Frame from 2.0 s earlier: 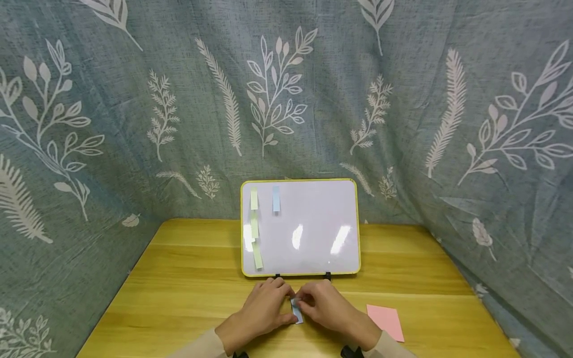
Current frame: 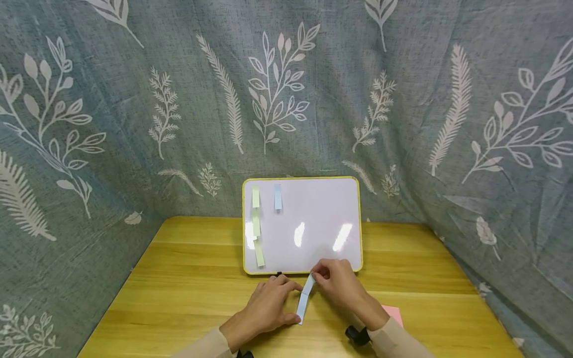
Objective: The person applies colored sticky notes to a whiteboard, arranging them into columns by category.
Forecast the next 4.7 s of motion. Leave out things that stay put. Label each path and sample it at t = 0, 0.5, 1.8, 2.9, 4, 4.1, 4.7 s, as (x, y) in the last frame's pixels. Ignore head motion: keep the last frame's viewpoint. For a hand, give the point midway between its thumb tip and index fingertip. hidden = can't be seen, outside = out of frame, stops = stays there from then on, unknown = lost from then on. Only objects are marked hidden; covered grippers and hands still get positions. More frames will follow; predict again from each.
light blue sticky note strip: (309, 283) (315, 264) (304, 240) (296, 229) (280, 223) stops
left hand: (308, 301) (309, 302) (309, 301) (284, 235) (276, 197) (277, 195) (280, 193)
right hand: (317, 272) (322, 259) (315, 245) (305, 236) (289, 230) (288, 229) (288, 226)

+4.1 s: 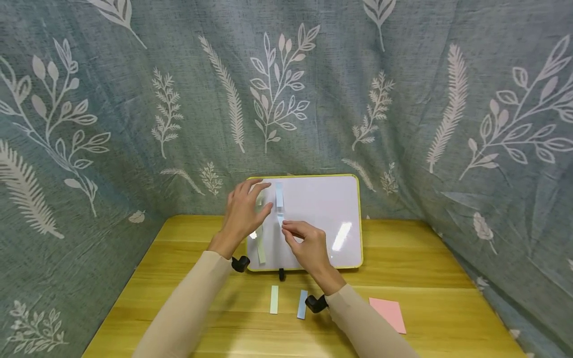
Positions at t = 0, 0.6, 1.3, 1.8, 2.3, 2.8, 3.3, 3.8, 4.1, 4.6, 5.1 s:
left hand: (278, 193) (281, 191) (284, 197) (284, 197) (285, 196) (286, 194) (285, 191) (283, 192) (282, 194) (281, 202) (284, 218)
right hand: (290, 226) (289, 223) (288, 224) (286, 225) (285, 226) (286, 226) (285, 226) (287, 228) (288, 230) (295, 234) (300, 243)

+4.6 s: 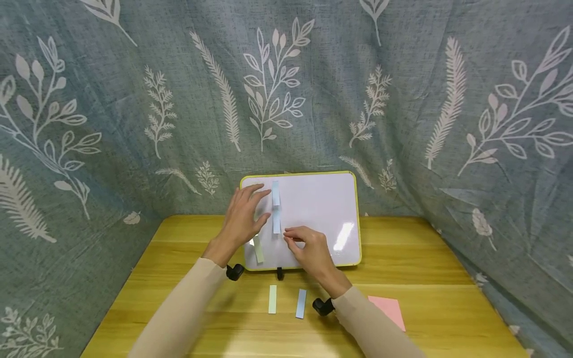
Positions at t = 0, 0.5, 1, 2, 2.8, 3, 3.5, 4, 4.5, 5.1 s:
light blue sticky note strip: (301, 303) (301, 303) (301, 303) (301, 303) (301, 303) (301, 303) (300, 302) (300, 300) (301, 297) (301, 292)
left hand: (278, 201) (281, 218) (283, 238) (289, 273) (293, 288) (294, 290) (295, 294) (298, 294) (305, 294) (305, 295)
right hand: (292, 234) (298, 242) (300, 256) (302, 286) (301, 302) (301, 302) (302, 299) (305, 290) (306, 287) (307, 281)

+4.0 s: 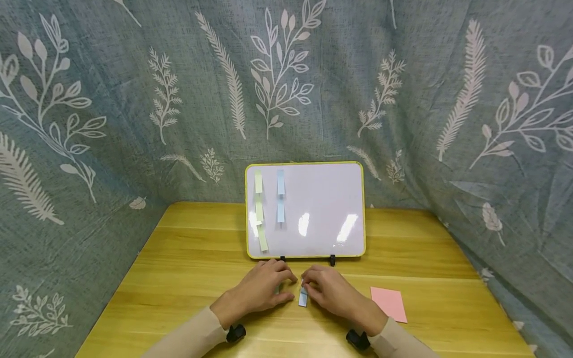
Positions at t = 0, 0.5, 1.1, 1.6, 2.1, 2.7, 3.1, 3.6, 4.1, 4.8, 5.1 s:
light blue sticky note strip: (304, 290) (304, 288) (305, 282) (307, 277) (308, 273) (310, 268) (313, 256) (313, 249) (312, 244) (307, 235) (305, 235)
left hand: (301, 284) (308, 284) (309, 285) (308, 285) (309, 284) (309, 283) (309, 284) (310, 284) (310, 286) (308, 280) (304, 268)
right hand: (309, 281) (310, 278) (310, 272) (313, 264) (315, 259) (318, 254) (320, 249) (320, 243) stops

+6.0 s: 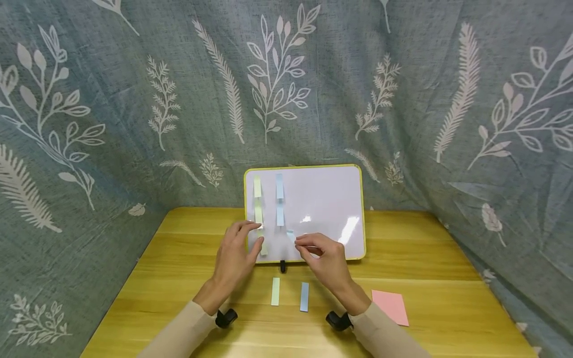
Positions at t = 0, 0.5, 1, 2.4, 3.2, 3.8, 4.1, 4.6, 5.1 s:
light blue sticky note strip: (292, 237) (284, 237) (281, 238) (280, 241) (280, 239) (281, 242) stops
left hand: (270, 230) (269, 221) (269, 218) (272, 216) (273, 211) (274, 213) (273, 210) (269, 216) (269, 223)
right hand: (303, 244) (293, 245) (290, 244) (286, 246) (286, 249) (287, 249) (287, 249) (291, 251) (309, 255)

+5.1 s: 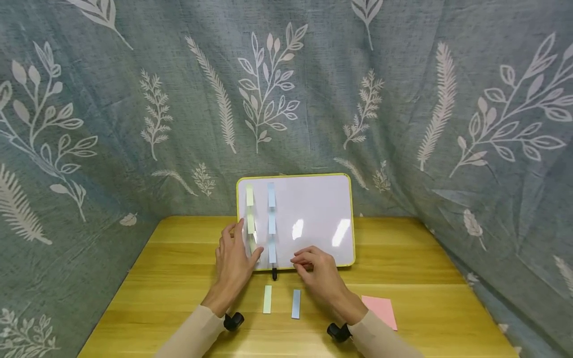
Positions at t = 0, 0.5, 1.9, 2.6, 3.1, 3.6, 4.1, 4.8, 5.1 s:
pink square sticky note pad: (381, 311) (381, 311) (353, 308) (327, 300) stops
left hand: (261, 230) (268, 241) (332, 304) (321, 301) (316, 303) (317, 299) (318, 297) (318, 300) (319, 302)
right hand: (300, 261) (324, 270) (348, 306) (325, 297) stops

